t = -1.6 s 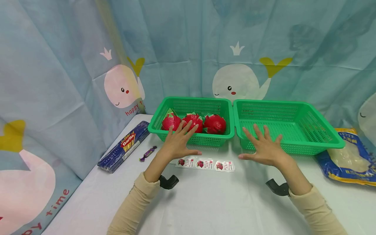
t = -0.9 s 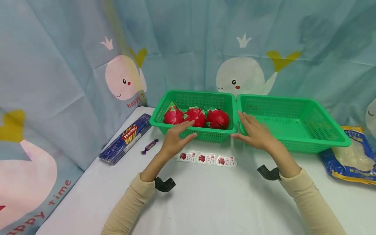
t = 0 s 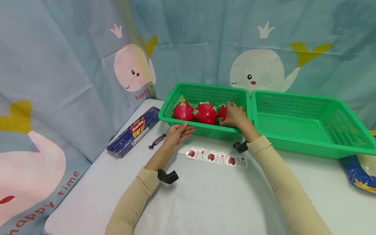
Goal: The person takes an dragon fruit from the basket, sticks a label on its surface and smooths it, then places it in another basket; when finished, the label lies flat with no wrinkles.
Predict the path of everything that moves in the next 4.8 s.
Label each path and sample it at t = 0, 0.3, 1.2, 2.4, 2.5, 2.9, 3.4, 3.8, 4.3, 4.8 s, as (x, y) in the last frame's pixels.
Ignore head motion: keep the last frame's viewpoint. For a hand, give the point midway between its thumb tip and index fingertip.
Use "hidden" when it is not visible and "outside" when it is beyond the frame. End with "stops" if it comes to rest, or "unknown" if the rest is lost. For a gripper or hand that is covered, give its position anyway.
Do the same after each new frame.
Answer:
red dragon fruit: (224, 114) (226, 111) (221, 169) (224, 172) stops
white dragon fruit label: (195, 153) (195, 153) (195, 153) (195, 153) (195, 153) (200, 148) (219, 144) (226, 146) (225, 145) (230, 145)
white dragon fruit label: (216, 157) (216, 157) (216, 157) (216, 157) (216, 157) (221, 150) (238, 147) hidden hidden hidden
white dragon fruit label: (236, 161) (236, 161) hidden (238, 157) (238, 156) (242, 155) (273, 147) (266, 151) (259, 155) (252, 159)
translucent label backing strip: (214, 157) (214, 157) (214, 157) (213, 154) (214, 153) (220, 150) (235, 146) (234, 147) (235, 148) (222, 151)
left hand: (185, 124) (185, 124) (184, 123) (188, 126) (192, 130) (199, 142) (212, 140) (216, 137) (214, 138) (203, 141)
right hand: (220, 112) (222, 110) (217, 170) (234, 157) (235, 158) (242, 151) (230, 139) (222, 140) (225, 142) (229, 141)

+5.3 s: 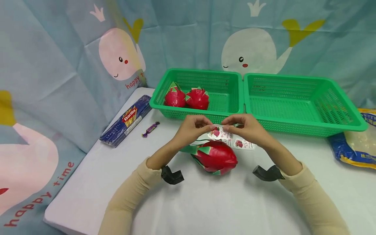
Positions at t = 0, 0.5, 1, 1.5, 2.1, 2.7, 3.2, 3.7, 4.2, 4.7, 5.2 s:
red dragon fruit: (216, 157) (216, 157) (220, 158) (218, 159) (219, 154) (219, 152) (214, 155) (215, 155) (217, 157) (236, 127) (312, 97)
white dragon fruit label: (220, 133) (224, 154) (223, 154) (220, 156) (221, 149) (220, 146) (216, 147) (219, 152) (223, 156) (245, 134) (312, 101)
left hand: (211, 129) (211, 155) (211, 154) (213, 160) (214, 158) (213, 150) (191, 122) (177, 110) stops
right hand: (220, 129) (224, 145) (225, 145) (224, 155) (225, 156) (225, 153) (203, 146) (200, 148) (201, 146) (227, 115) (313, 79)

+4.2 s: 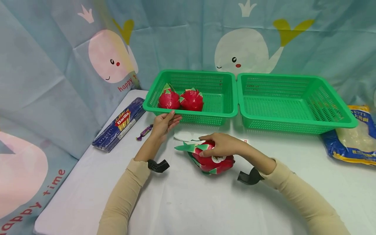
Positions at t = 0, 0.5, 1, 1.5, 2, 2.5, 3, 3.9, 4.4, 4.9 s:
red dragon fruit: (213, 159) (231, 128) (304, 96) (307, 101) (310, 107) stops
red dragon fruit: (192, 101) (192, 101) (192, 101) (192, 101) (192, 101) (192, 101) (189, 99) (199, 95) (217, 107) (214, 156)
white dragon fruit label: (219, 158) (240, 135) (304, 100) (309, 104) (315, 109) stops
right hand: (196, 148) (222, 116) (305, 78) unknown

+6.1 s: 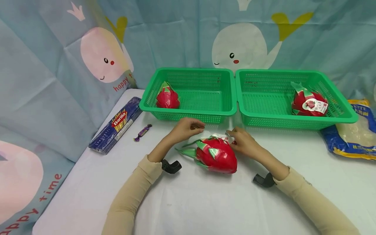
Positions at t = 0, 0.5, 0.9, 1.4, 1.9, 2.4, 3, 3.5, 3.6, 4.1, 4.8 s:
white dragon fruit label: hidden (221, 136) (222, 134) (225, 133) (231, 128) (233, 127) (229, 133) (234, 154) (233, 160) (231, 158) (228, 152)
translucent label backing strip: (213, 135) (214, 134) (215, 131) (216, 130) (218, 129) (215, 134) stops
left hand: (200, 129) (207, 130) (208, 127) (211, 123) (208, 124) (206, 124) (219, 128) (218, 152) (217, 158) (219, 156) (221, 157)
right hand: (226, 139) (227, 138) (219, 131) (222, 130) (228, 123) (232, 120) (228, 126) (235, 149) (235, 153) (229, 151) (228, 148)

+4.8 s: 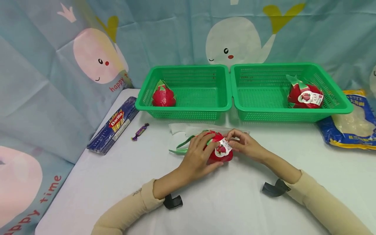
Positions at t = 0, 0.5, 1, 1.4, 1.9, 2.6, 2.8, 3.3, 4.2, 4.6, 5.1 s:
red dragon fruit: (217, 148) (216, 144) (216, 143) (215, 142) (215, 143) (218, 154) (214, 156) (210, 155) (222, 151) (255, 104) (279, 94)
white dragon fruit label: (223, 148) (219, 139) (219, 138) (218, 136) (217, 138) (225, 152) (219, 154) (213, 149) (228, 141) (272, 102) (281, 95)
left hand: (217, 154) (218, 151) (215, 150) (216, 150) (214, 152) (214, 154) (210, 152) (169, 109) stops
right hand: (224, 144) (220, 136) (223, 137) (220, 145) (217, 143) (212, 149) (205, 151) (202, 149) (214, 139) (260, 89) (278, 87)

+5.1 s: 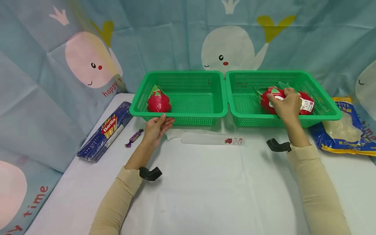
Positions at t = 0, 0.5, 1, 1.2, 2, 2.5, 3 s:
red dragon fruit: (159, 102) (159, 102) (159, 102) (159, 102) (156, 102) (157, 102) (170, 88)
white dragon fruit label: (276, 101) (272, 107) (277, 108) stops
left hand: (162, 115) (162, 115) (159, 115) (155, 115) (149, 114) stops
right hand: (272, 93) (270, 97) (249, 86) (213, 88) (155, 97) (153, 102) (168, 88)

